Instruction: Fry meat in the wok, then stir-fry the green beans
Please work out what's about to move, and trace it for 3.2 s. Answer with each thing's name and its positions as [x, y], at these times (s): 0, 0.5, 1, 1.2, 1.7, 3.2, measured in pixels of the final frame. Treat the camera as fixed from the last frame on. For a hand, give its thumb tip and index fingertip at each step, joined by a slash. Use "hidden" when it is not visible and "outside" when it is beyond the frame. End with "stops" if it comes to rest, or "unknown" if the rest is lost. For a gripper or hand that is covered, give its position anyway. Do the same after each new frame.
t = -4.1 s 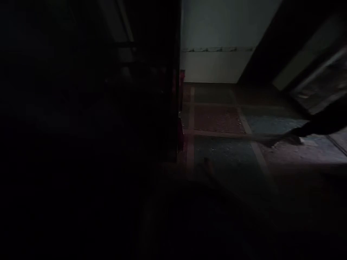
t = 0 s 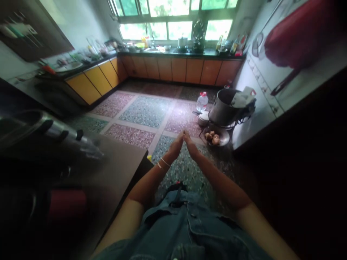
right hand: [184, 133]/[184, 128] [173, 76]/[175, 78] [152, 55]/[152, 55] [152, 50]/[153, 50] [145, 43]/[145, 44] [145, 40]/[147, 41]

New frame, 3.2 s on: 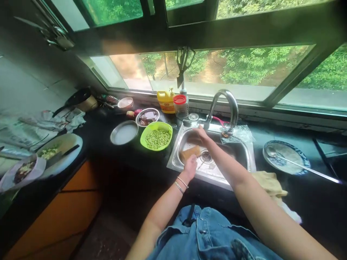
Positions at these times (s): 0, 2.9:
left hand: [195, 155]/[196, 155] [223, 139]/[221, 141]
right hand: [192, 128]/[193, 124] [217, 142]/[216, 141]

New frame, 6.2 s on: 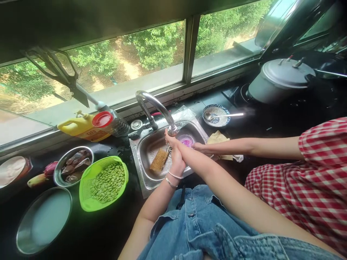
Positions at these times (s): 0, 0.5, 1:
left hand: [176, 142]/[181, 143] [174, 132]/[174, 134] [171, 134]/[175, 133]

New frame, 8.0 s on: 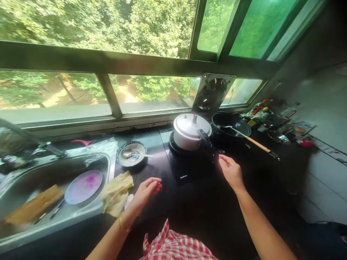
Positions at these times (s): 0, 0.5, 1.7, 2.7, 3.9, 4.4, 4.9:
small black pressure cooker weight valve: [194, 120] [194, 120] [197, 114] [152, 177] [155, 175] stops
left hand: [159, 181]/[161, 182] [195, 152]/[197, 157] [198, 113]/[194, 113] [152, 177]/[148, 178] [211, 153]/[218, 157] unknown
right hand: [221, 159]/[219, 156] [210, 154]/[209, 153] [211, 155]/[208, 150] [210, 156]/[209, 151] [211, 155]/[209, 150] [207, 156]/[207, 152] [207, 154]/[206, 150]

